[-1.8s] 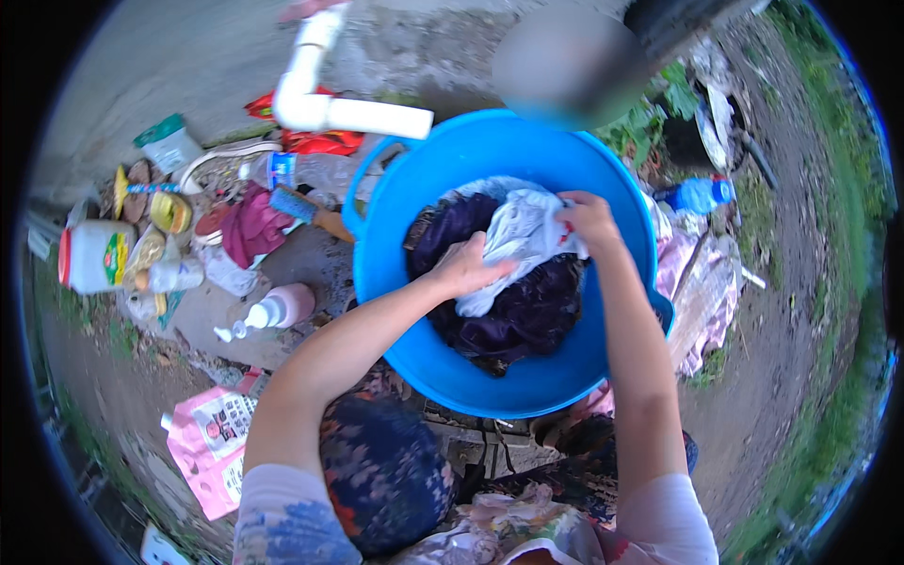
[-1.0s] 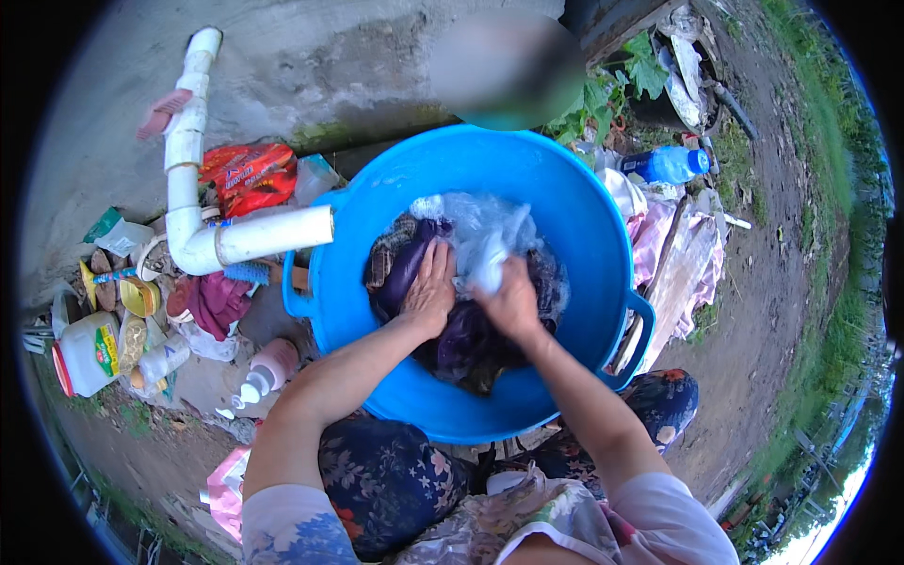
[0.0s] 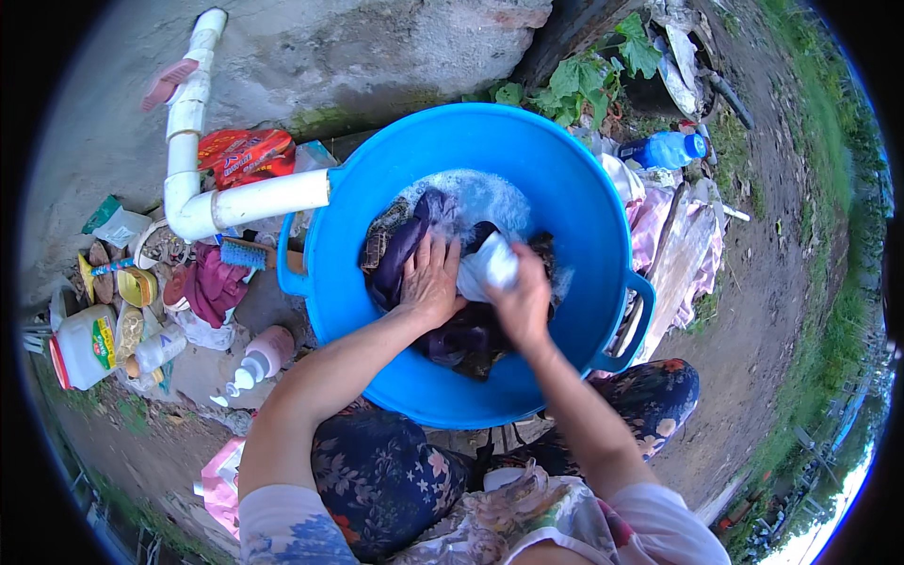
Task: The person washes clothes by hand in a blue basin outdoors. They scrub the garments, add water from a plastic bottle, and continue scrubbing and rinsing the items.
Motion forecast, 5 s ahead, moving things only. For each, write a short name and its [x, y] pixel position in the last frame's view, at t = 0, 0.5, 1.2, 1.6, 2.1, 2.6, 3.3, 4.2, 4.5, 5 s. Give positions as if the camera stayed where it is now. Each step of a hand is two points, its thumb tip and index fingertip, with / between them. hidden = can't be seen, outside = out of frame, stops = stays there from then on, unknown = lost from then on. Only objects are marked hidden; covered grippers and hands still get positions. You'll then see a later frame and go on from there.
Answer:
white garment with red print: [489, 266] [466, 277] [503, 242] [477, 230] [492, 236] [487, 264] [480, 228] [492, 262] [473, 250] [539, 257]
left hand: [460, 292]/[455, 240] [456, 285]/[457, 241] [482, 300]/[506, 254] [454, 276]/[466, 243] [455, 277]/[464, 225] [457, 304]/[469, 246] [455, 281]/[465, 234] [455, 286]/[471, 240] [454, 288]/[451, 240] [526, 228]/[496, 190]
right hand: [483, 276]/[509, 248] [455, 297]/[469, 273] [503, 211]/[528, 195] [473, 226]/[484, 209] [495, 182]/[506, 181] [495, 281]/[498, 267] [478, 207]/[492, 210] [494, 210]/[498, 203] [458, 267]/[461, 248] [589, 227]/[572, 231]

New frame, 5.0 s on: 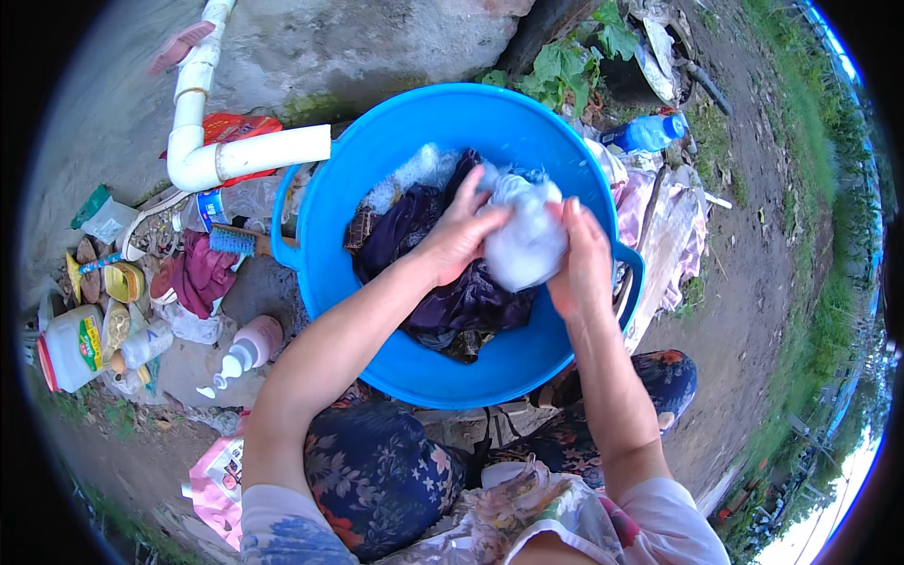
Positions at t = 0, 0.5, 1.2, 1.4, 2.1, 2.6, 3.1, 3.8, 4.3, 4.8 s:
white garment with red print: [523, 233] [478, 261] [470, 261] [466, 266] [474, 245] [461, 247] [456, 244] [458, 246] [488, 233] [503, 194]
left hand: [508, 204]/[477, 175] [455, 298]/[444, 233] [463, 289]/[446, 221] [459, 292]/[442, 231] [466, 281]/[446, 218] [447, 273]/[427, 217] [447, 273]/[439, 217] [448, 273]/[434, 222] [453, 226]/[437, 213] [468, 217]/[456, 184]
right hand: [569, 198]/[552, 204] [467, 284]/[479, 263] [455, 198]/[471, 197] [461, 271]/[476, 257] [478, 184]/[482, 190] [423, 260]/[445, 248] [440, 214]/[457, 218] [449, 264]/[452, 256] [539, 226]/[542, 219] [521, 176]/[509, 165]

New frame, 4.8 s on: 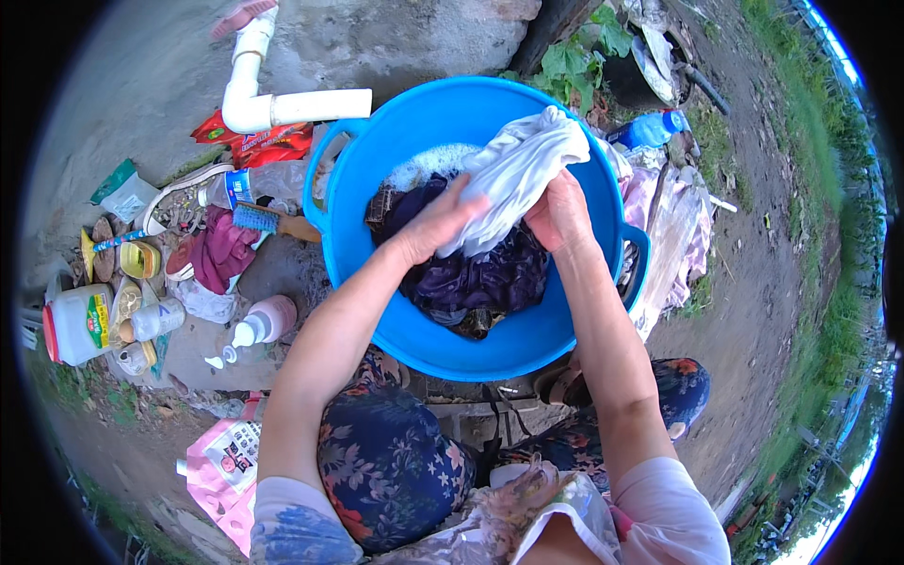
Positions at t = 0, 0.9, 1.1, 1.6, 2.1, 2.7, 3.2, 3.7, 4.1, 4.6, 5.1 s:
white garment with red print: [517, 177] [487, 251] [474, 223] [487, 240] [508, 208] [493, 223] [456, 223] [461, 214] [453, 234] [474, 236] [494, 229]
left hand: [485, 194]/[473, 171] [474, 280]/[460, 222] [480, 286]/[468, 228] [488, 266]/[468, 213] [477, 193]/[477, 188] [476, 262]/[463, 201] [475, 286]/[466, 246] [477, 281]/[461, 235] [447, 254]/[457, 225] [478, 284]/[465, 239] [491, 210]/[472, 201]
right hand: [533, 158]/[522, 150] [482, 252]/[497, 238] [463, 215]/[475, 199] [474, 192]/[489, 188] [549, 146]/[543, 142] [513, 200]/[518, 192] [441, 214]/[463, 215] [462, 210]/[478, 207] [449, 223]/[458, 223] [475, 203]/[480, 202] [519, 216]/[510, 226]

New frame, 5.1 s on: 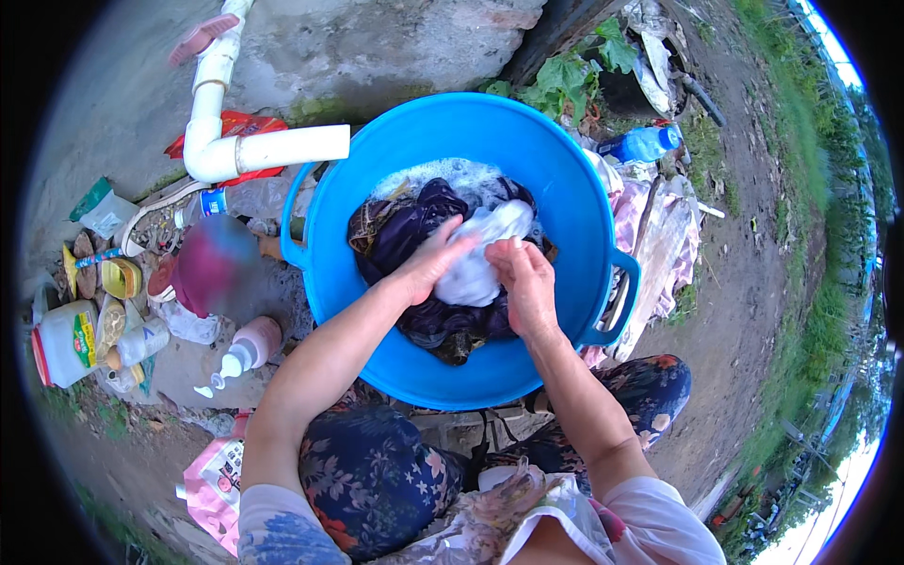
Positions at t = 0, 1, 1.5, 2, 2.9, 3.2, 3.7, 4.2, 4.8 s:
white garment with red print: [480, 251] [443, 248] [466, 251] [468, 254] [484, 253] [491, 256] [452, 232] [460, 243] [458, 239]
blue plastic bottle: [641, 144] [641, 144] [641, 144] [641, 144] [643, 148] [643, 146] [674, 165] [590, 222] [583, 245]
left hand: [477, 234]/[457, 218] [458, 291]/[447, 238] [459, 272]/[451, 244] [417, 248]/[418, 215] [436, 280]/[443, 242] [462, 272]/[462, 250] [409, 202]/[410, 200] [433, 199]/[434, 179] [423, 203]/[424, 170]
right hand: [507, 240]/[497, 249] [437, 263]/[449, 249] [466, 211]/[478, 207] [507, 280]/[521, 253] [631, 154]/[648, 147] [630, 144]/[645, 138] [673, 206]/[694, 153] [589, 235]/[573, 204] [583, 254]/[571, 223]

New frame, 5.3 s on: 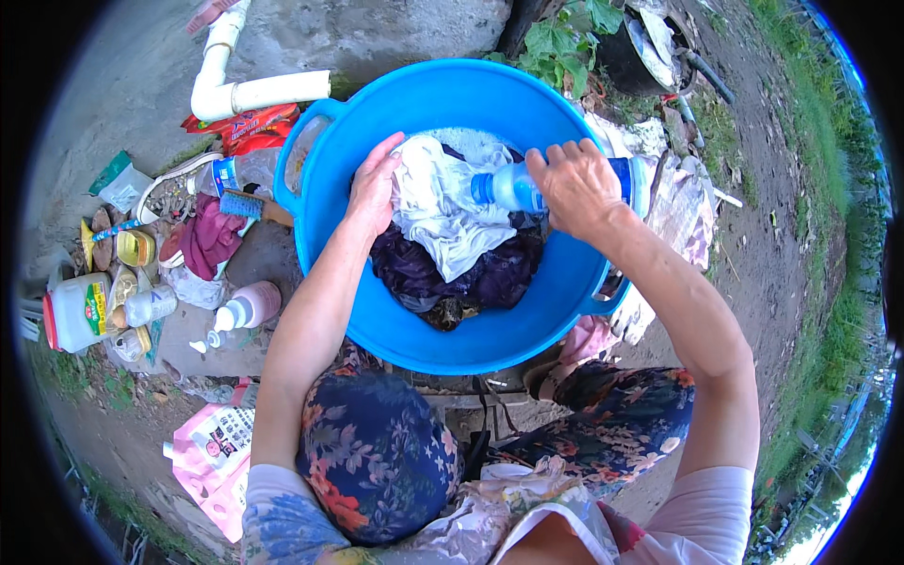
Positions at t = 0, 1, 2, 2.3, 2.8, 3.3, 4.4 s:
white garment with red print: [445, 209] [457, 239] [462, 236] [474, 235] [461, 234] [468, 225] [464, 235]
blue plastic bottle: [558, 186] [580, 210] [644, 123] stops
left hand: [400, 153]/[404, 135] [416, 198]/[419, 184] [443, 264]/[427, 214] [459, 264]/[436, 193] [454, 270]/[435, 209] [452, 248]/[438, 211] [448, 273]/[434, 212]
right hand: [554, 207]/[543, 174] [589, 228]/[560, 181] [655, 135]/[660, 125] [472, 197]/[492, 182] [453, 199]/[477, 195] [465, 195]/[470, 194] [449, 235]/[469, 223]

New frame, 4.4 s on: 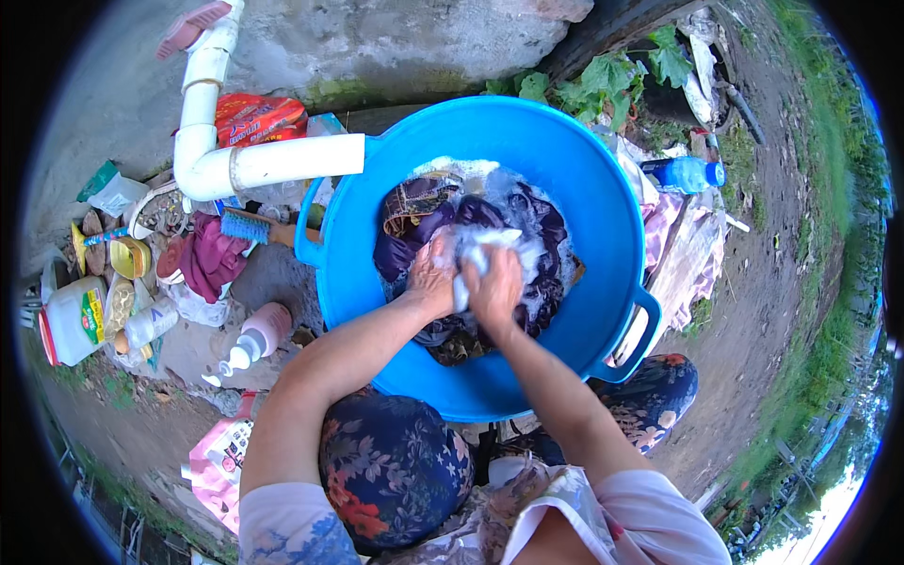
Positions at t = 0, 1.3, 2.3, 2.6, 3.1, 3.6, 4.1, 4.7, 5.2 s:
white garment with red print: [483, 257] [516, 275] [484, 268] [515, 231] [467, 277] [483, 255] [498, 238] [467, 290] [483, 256]
left hand: [463, 292]/[453, 230] [490, 222]/[508, 216] [468, 307]/[460, 246] [505, 277]/[487, 205] [472, 290]/[476, 247] [463, 298]/[469, 255] [484, 292]/[476, 251] [477, 290]/[480, 247] [475, 287]/[474, 252]
right hand: [469, 260]/[490, 246] [539, 298]/[537, 288] [473, 267]/[498, 240] [546, 186]/[525, 188] [464, 285]/[483, 285] [454, 263]/[474, 249] [485, 225]/[498, 226] [461, 287]/[478, 270] [484, 254]/[491, 243]

